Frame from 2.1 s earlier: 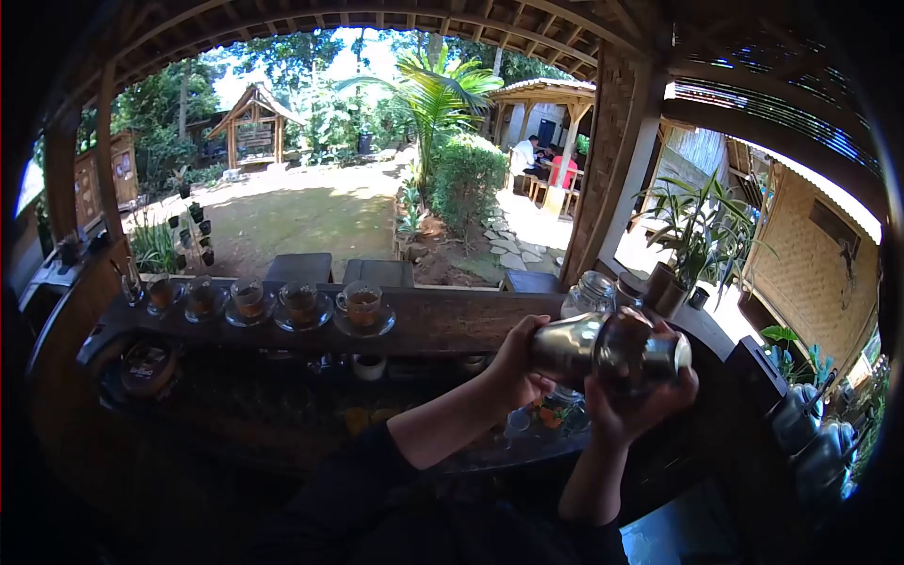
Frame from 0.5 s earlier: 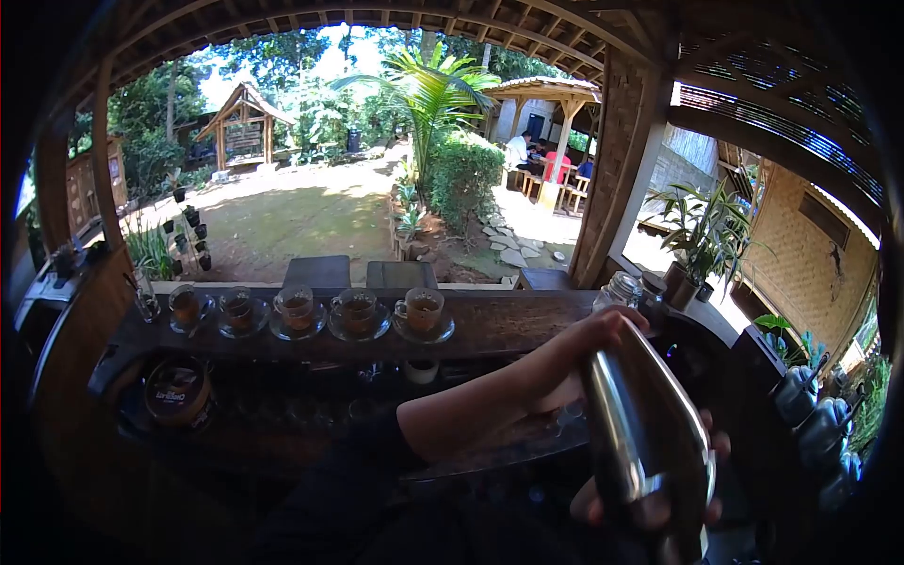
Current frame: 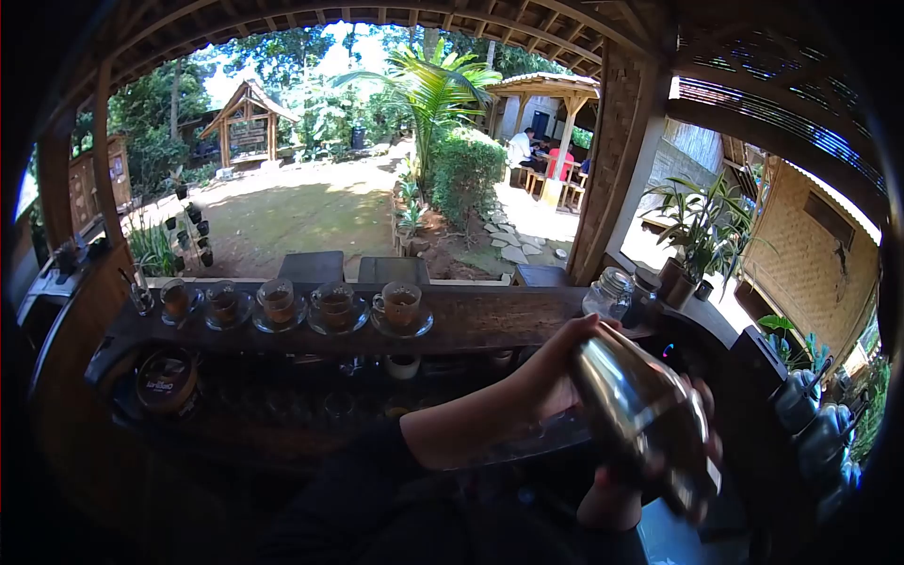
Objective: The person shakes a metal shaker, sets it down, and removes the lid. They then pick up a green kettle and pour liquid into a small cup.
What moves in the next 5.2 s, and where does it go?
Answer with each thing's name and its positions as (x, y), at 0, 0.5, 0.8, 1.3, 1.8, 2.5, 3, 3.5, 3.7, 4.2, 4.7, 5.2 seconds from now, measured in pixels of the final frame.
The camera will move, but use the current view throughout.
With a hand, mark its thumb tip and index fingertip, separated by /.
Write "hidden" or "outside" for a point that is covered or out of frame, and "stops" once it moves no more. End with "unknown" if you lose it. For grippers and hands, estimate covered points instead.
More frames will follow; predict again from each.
steel cocktail shaker: (643, 417) (661, 385) (669, 430) (604, 432) (512, 424) (544, 314) (602, 305) (611, 289) (567, 350) (586, 392) (604, 403) (651, 425)
small steel shaker cap: (695, 494) (717, 421) hidden hidden hidden (545, 352) (578, 313) (595, 278) (608, 338) (621, 491) (633, 514) (656, 527)
left hand: (594, 312)/(620, 330) (604, 318)/(629, 327) (629, 336)/(652, 334) (568, 307)/(604, 320) (490, 287)/(540, 304) (509, 245)/(543, 256) (576, 268)/(605, 266) (576, 260)/(600, 258) (563, 262)/(598, 257) (553, 287)/(588, 304) (566, 285)/(601, 303) (630, 310)/(656, 322)
right hand: (595, 467)/(713, 427) (633, 441)/(728, 405) (651, 453)/(737, 414) (558, 484)/(675, 451) (589, 441)/(505, 421) (521, 353)/(582, 357) (607, 368)/(651, 334) (599, 360)/(658, 318) (560, 430)/(598, 446) (519, 423)/(618, 458) (555, 454)/(660, 495) (616, 463)/(683, 490)

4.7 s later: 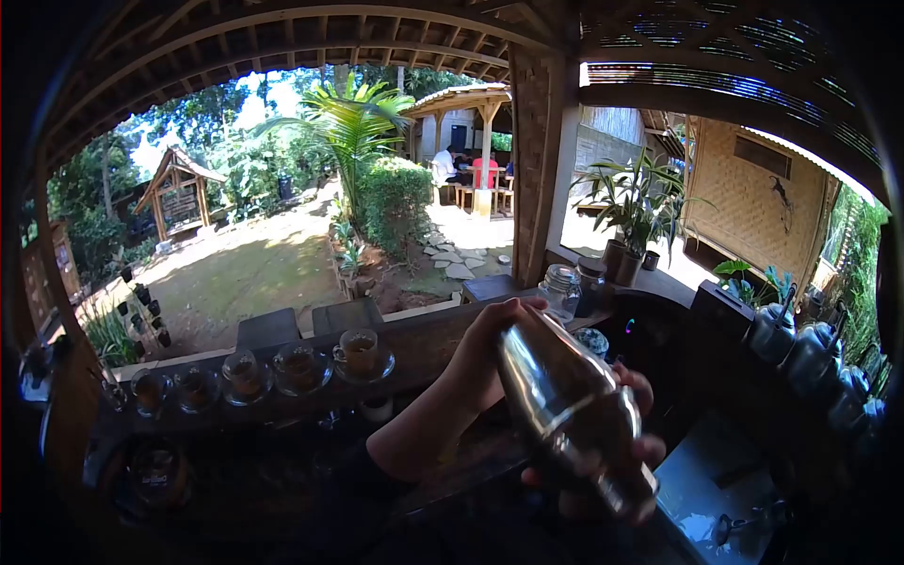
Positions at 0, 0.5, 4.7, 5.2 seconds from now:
steel cocktail shaker: (569, 403) (622, 407) (214, 459) (276, 434)
small steel shaker cap: (627, 492) (657, 495) (212, 460) (263, 419)
left hand: (507, 304)/(545, 310) (575, 309)/(603, 312) (205, 449)/(220, 429) (259, 433)/(272, 414)
right hand: (536, 459)/(645, 469) (600, 449)/(670, 456) (234, 517)/(208, 502) (299, 489)/(284, 444)

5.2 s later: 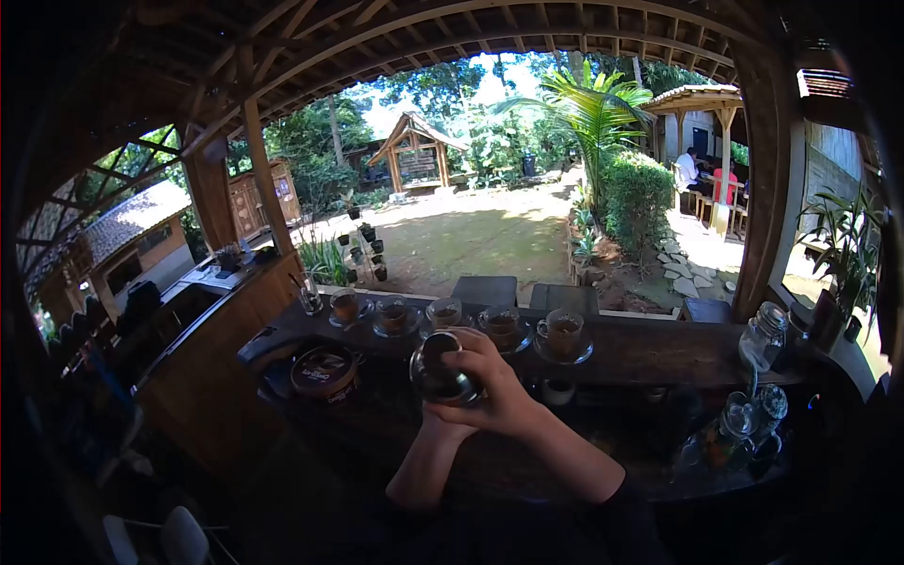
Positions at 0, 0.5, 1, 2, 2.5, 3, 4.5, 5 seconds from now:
steel cocktail shaker: (445, 370) (547, 386) (653, 409) (668, 524) (662, 483) (803, 456) (841, 357) (771, 340)
small steel shaker cap: (439, 353) (551, 389) (696, 425) hidden hidden hidden hidden (826, 383)
left hand: (432, 367)/(452, 355) (509, 363)/(534, 352) (578, 360)/(615, 353) (581, 364)/(640, 375) (651, 300)/(696, 332) (740, 304)/(782, 327) (788, 290)/(806, 309) (724, 282)/(752, 304)
right hand: (436, 418)/(441, 373) (550, 447)/(568, 421) (635, 476)/(722, 450) (696, 528)/(786, 479) (633, 486)/(765, 462) unknown

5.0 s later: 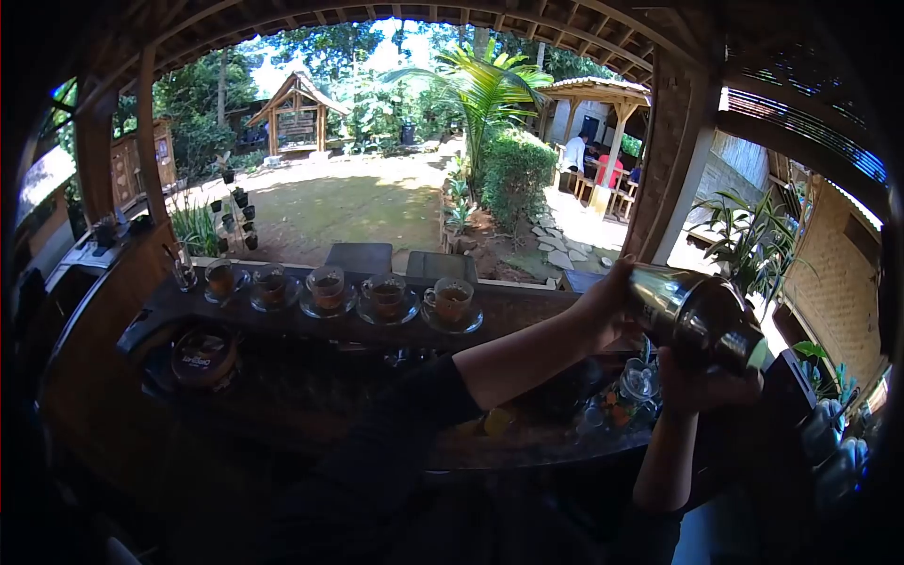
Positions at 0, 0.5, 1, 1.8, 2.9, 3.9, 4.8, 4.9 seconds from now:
steel cocktail shaker: (689, 314) (573, 345) (392, 383) (268, 374) (186, 407) (196, 408) (383, 389) (456, 344)
small steel shaker cap: (746, 352) (633, 352) (416, 400) (275, 367) (190, 485) (188, 484) (379, 451) (478, 319)
left hand: (639, 259)/(663, 280) (518, 315)/(549, 328) (381, 332)/(416, 327) (282, 363)/(301, 353) (190, 343)/(203, 330) (202, 347)/(213, 334) (378, 320)/(415, 316) (426, 336)/(458, 332)
right hand: (655, 359)/(751, 357) (540, 390)/(639, 359) (359, 429)/(364, 435) (248, 415)/(224, 379) (191, 451)/(162, 467) (204, 465)/(173, 477) (383, 454)/(379, 461) (433, 398)/(480, 351)

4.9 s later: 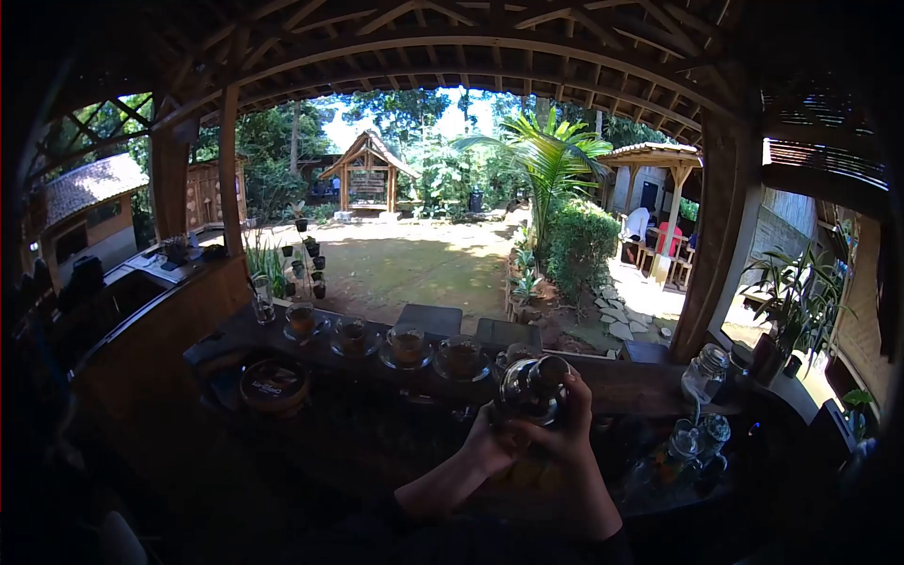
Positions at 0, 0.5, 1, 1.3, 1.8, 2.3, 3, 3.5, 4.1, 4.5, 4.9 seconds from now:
steel cocktail shaker: (531, 394) (658, 419) (766, 469) (782, 405) (807, 408) (643, 441) (449, 496) (446, 508) (490, 507) (493, 497) (508, 486)
small steel shaker cap: (551, 374) (706, 437) (770, 560) (828, 425) (838, 478) (687, 412) (475, 476) (473, 491) (592, 486) (588, 490) (580, 490)
left hand: (504, 388)/(530, 387) (592, 392)/(620, 392) (730, 393)/(748, 383) (743, 371)/(751, 391) (780, 344)/(782, 338) (605, 476)/(612, 448) (459, 524)/(443, 479) (449, 533)/(448, 486) (489, 535)/(482, 487) (500, 522)/(490, 485) (503, 495)/(507, 492)
right hand: (510, 435)/(555, 394) (627, 473)/(716, 444) (736, 481)/(813, 462) (792, 439)/(828, 420) (802, 393)/(844, 391) (664, 456)/(702, 401) (463, 484)/(465, 462) (473, 497)/(464, 479) (586, 491)/(597, 475) (574, 494)/(590, 479) (537, 512)/(544, 490)

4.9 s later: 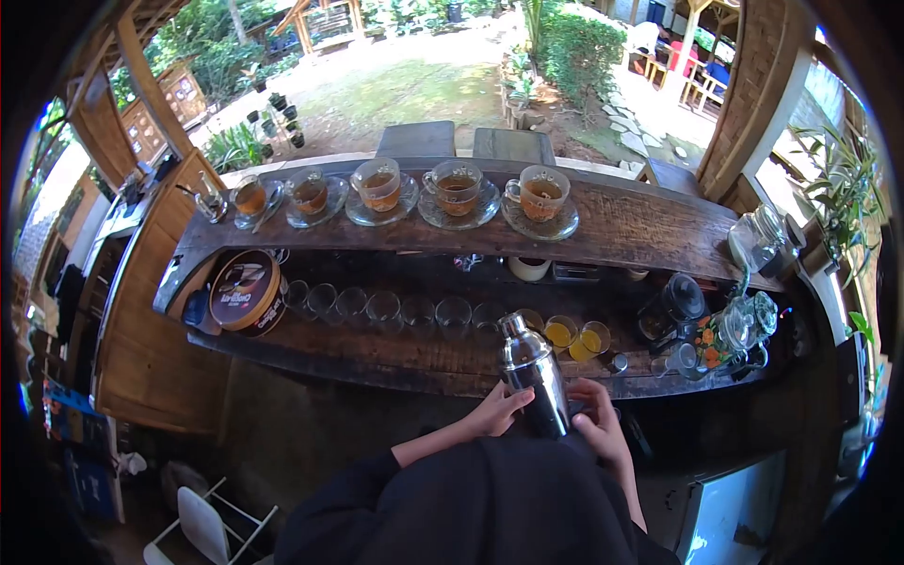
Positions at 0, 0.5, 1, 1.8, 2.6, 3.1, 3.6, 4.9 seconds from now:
steel cocktail shaker: (535, 379) (534, 369) (534, 362) (528, 337) (507, 311) (501, 309) (525, 328) (657, 359)
small steel shaker cap: (617, 363) (617, 363) (617, 363) (617, 363) (617, 363) (617, 363) hidden (685, 348)
left hand: (530, 393)/(534, 380) (520, 374)/(541, 373) (516, 359)/(543, 361) (507, 333)/(544, 339) (477, 311)/(533, 316) (471, 307)/(531, 313) (508, 333)/(534, 337) (662, 392)/(655, 340)
right hand: (572, 419)/(581, 383) (543, 426)/(569, 377) (550, 403)/(576, 367) (552, 362)/(571, 327) (525, 317)/(546, 284) (513, 307)/(536, 272) (556, 370)/(580, 325) (687, 367)/(695, 345)

